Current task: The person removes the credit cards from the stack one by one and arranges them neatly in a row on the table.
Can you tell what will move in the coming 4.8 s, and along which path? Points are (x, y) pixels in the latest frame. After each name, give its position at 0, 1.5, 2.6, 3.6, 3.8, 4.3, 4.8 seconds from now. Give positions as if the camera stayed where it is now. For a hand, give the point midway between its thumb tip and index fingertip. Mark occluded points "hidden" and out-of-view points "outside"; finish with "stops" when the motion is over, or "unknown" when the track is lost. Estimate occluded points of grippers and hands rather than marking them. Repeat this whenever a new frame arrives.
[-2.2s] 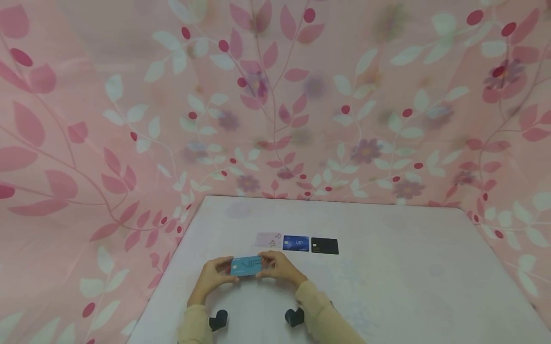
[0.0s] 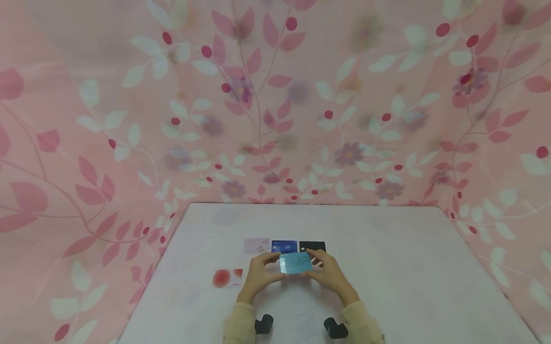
light blue VIP card: (295, 263) (344, 249) (345, 247) (341, 248) stops
left hand: (282, 266) (332, 251) (333, 249) (329, 251) stops
right hand: (303, 263) (353, 251) stops

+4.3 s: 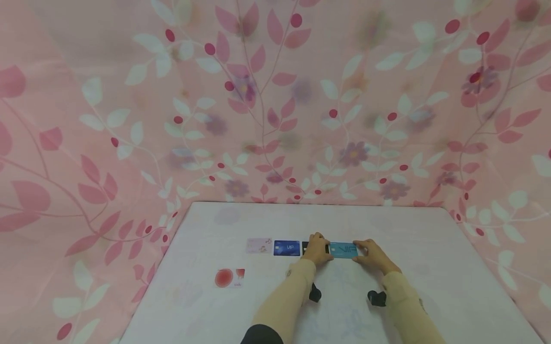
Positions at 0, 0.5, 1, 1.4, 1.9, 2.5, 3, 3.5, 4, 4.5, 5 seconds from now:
right hand: (354, 253) (355, 252) (355, 253) (356, 254) (356, 254) (356, 254) (358, 252) (362, 253) (362, 263) (353, 273) (341, 282)

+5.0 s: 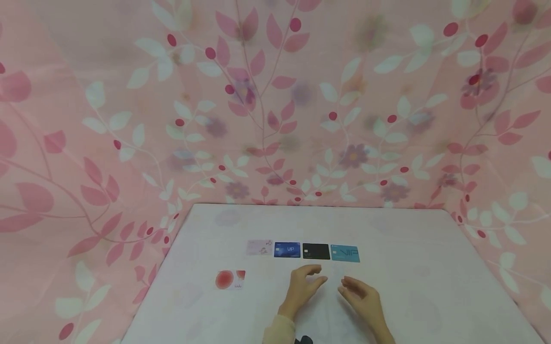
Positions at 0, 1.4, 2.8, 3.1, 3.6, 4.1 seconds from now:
left hand: (323, 274) (285, 272) (221, 279) (214, 281) (217, 275) (220, 281)
right hand: (341, 284) (305, 280) (265, 278) (259, 276) (251, 273) (246, 276)

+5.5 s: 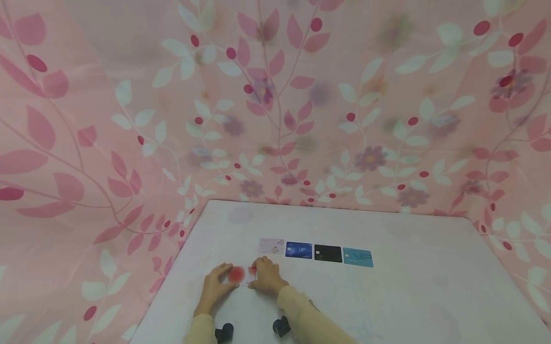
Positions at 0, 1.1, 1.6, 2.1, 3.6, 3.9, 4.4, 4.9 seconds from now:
white card with red circles: (242, 276) (243, 277) (247, 277) (255, 278) (291, 270) (300, 270) (317, 270) (331, 270)
left hand: (232, 277) (233, 279) (236, 280) (242, 281) (278, 273) (286, 271) (303, 271) (319, 272)
right hand: (248, 280) (247, 282) (253, 281) (260, 281) (299, 271) (306, 270) (324, 271) (339, 272)

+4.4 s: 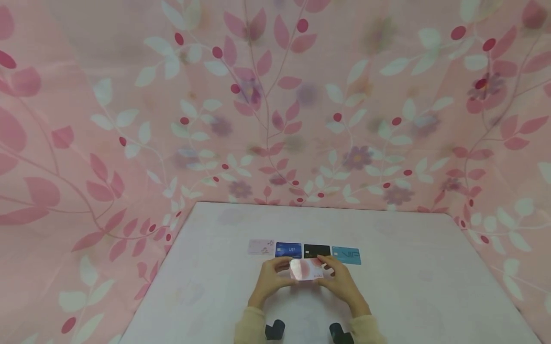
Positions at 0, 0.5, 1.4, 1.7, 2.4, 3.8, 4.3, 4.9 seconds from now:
white card with red circles: (307, 269) (321, 269) (337, 267) (341, 268) (357, 268) (380, 258) stops
left hand: (293, 271) (308, 271) (324, 268) (328, 269) (345, 270) (367, 258) (367, 258) (370, 263)
right hand: (314, 270) (329, 270) (345, 269) (348, 269) (364, 270) (390, 261) stops

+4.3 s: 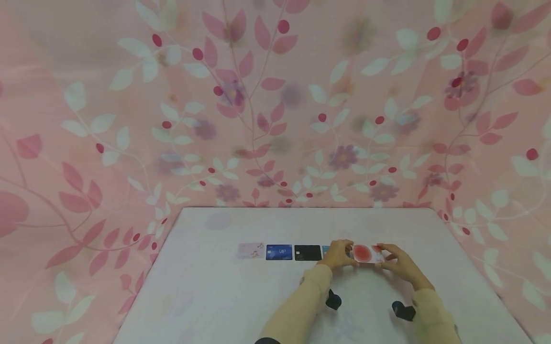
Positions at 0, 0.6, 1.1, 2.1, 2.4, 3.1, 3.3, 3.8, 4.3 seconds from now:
left hand: (356, 256) (359, 261) (347, 256) (343, 258) (342, 259) (341, 259) (341, 260) (339, 259) (336, 258)

